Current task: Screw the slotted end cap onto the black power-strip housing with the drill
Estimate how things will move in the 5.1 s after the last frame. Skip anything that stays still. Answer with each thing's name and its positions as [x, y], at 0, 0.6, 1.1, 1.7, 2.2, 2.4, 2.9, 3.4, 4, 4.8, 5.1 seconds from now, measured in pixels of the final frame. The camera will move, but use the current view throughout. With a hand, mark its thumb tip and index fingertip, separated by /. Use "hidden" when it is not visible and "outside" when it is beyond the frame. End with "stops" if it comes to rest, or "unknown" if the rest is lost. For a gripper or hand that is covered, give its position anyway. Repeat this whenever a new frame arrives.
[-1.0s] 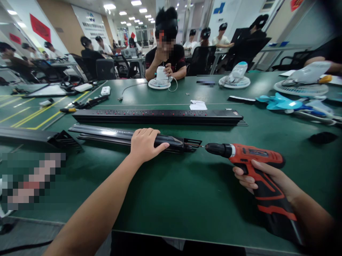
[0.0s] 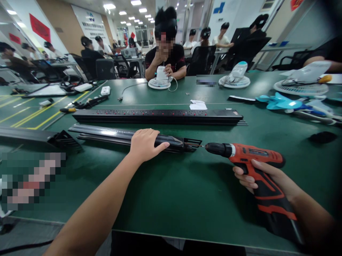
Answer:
left hand: [167, 142]/[159, 135] [168, 142]/[159, 137] [168, 142]/[158, 137] [168, 142]/[158, 137] [168, 141]/[160, 133] [168, 142]/[160, 126] [168, 141]/[159, 130] [168, 141]/[156, 140] [168, 141]/[157, 139] stops

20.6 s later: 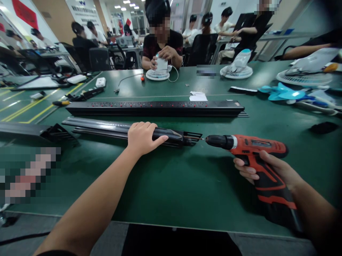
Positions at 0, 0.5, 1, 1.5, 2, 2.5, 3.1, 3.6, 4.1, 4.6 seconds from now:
right hand: [261, 153]/[242, 161] [256, 158]/[241, 161] [255, 156]/[241, 161] stops

